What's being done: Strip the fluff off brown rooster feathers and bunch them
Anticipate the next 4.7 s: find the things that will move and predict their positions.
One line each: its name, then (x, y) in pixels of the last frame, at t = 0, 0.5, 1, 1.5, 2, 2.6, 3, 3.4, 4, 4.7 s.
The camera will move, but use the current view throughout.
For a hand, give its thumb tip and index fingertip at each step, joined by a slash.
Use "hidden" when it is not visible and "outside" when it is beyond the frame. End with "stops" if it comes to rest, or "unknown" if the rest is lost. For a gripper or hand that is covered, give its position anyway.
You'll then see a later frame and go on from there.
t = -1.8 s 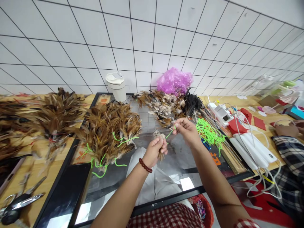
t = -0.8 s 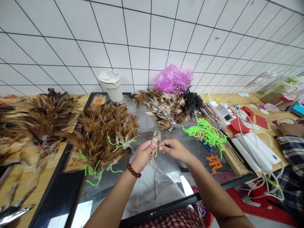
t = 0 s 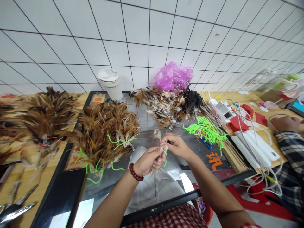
small bunch of brown feathers: (161, 152) (160, 149) (159, 147) (158, 144) (155, 147) (153, 149) (152, 149) (155, 144) (155, 141) (160, 147)
short neon green cord: (165, 160) (159, 150) (153, 141) (154, 148) (159, 143) (158, 151) (152, 144) (154, 142) (151, 136) (157, 139)
left hand: (164, 148)/(162, 158) (162, 148)/(160, 151) unknown
right hand: (162, 144)/(162, 147) (160, 150)/(161, 152) (159, 146)/(155, 139) (160, 144)/(156, 142) (163, 140)/(164, 143) (159, 151)/(160, 147) (153, 154)/(155, 143) (156, 146)/(155, 140) (159, 147)/(156, 146) (165, 143)/(161, 142)

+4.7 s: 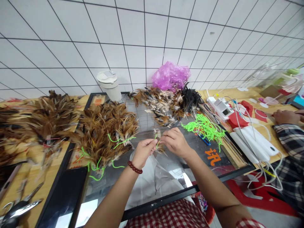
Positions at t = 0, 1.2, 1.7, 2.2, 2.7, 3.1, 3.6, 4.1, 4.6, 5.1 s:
small bunch of brown feathers: (158, 144) (159, 141) (157, 138) (157, 137) (156, 137) (156, 140) (158, 141) (157, 140) stops
left hand: (159, 140)/(157, 147) (157, 140)/(157, 138) (155, 141)/(154, 135) (156, 141)/(154, 133) (153, 140)/(156, 138) stops
right hand: (164, 141)/(160, 140) (163, 138)/(163, 140) (157, 146)/(157, 142) (159, 144)/(158, 143) (157, 147)/(153, 146) (160, 143)/(157, 140) (161, 141)/(159, 141) (159, 140)/(158, 141) (157, 143)/(157, 145) (158, 142)/(157, 144)

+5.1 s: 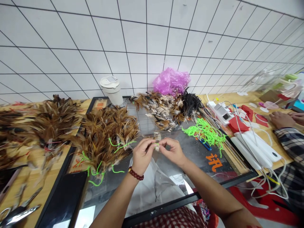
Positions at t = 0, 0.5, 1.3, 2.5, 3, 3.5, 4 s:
left hand: (155, 145)/(157, 143) (154, 147)/(159, 144) (158, 150)/(159, 155) (157, 146)/(158, 145) (155, 147)/(157, 145) (154, 147)/(156, 145) (157, 144)/(157, 142)
right hand: (159, 147)/(158, 148) (164, 143)/(163, 144) (168, 141)/(168, 142) (163, 147)/(162, 148) (160, 146)/(156, 147) (160, 146)/(160, 148) (162, 144)/(160, 145)

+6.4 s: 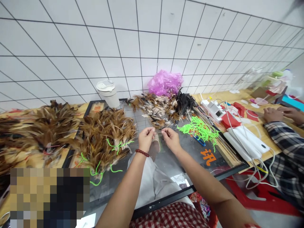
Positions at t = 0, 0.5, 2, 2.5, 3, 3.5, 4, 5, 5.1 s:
single brown rooster feather: (158, 131) (156, 127) (160, 124) (160, 124) (161, 124) (159, 125) (156, 128) (161, 126) (160, 127)
left hand: (155, 129)/(155, 129) (153, 130)/(152, 129) (154, 129)/(154, 131) (156, 131)/(155, 131) (153, 128)/(152, 130) (155, 132)/(156, 136) (153, 130)/(154, 131) (159, 135)/(157, 139) (159, 136)/(157, 139)
right hand: (162, 131)/(161, 132) (160, 127)/(159, 128) (157, 128)/(158, 131) (156, 129)/(157, 133) (157, 128)/(159, 132) (155, 131)/(155, 133) (151, 136)/(154, 124) (156, 132)/(157, 134) (156, 134)/(156, 135)

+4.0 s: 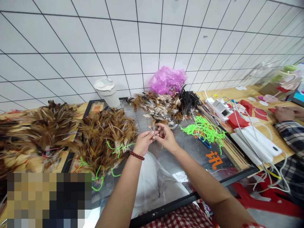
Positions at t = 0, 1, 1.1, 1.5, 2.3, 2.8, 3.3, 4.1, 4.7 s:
single brown rooster feather: (158, 129) (164, 128) (163, 129) (165, 129) (166, 130) (160, 137) (159, 136) (158, 136) (158, 139)
left hand: (156, 132)/(156, 133) (161, 137)/(160, 141) (161, 138)/(159, 142) (160, 137)/(159, 139) (157, 132)/(157, 130) (157, 131)/(157, 131) (158, 132)/(157, 132) (158, 131)/(157, 132) (159, 134)/(160, 133)
right hand: (154, 138)/(157, 125) (159, 134)/(159, 136) (158, 136)/(159, 137) (159, 135)/(160, 135) (160, 130)/(161, 130) stops

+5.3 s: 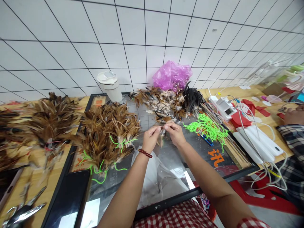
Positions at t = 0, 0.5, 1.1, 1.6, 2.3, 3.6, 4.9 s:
single brown rooster feather: (161, 135) (154, 137) (162, 133) stops
left hand: (161, 129)/(163, 128) (155, 125)/(155, 128) (162, 129)/(163, 131) (165, 132)/(165, 136) (167, 133)/(167, 137) (165, 131)/(166, 132) (164, 130)/(165, 133)

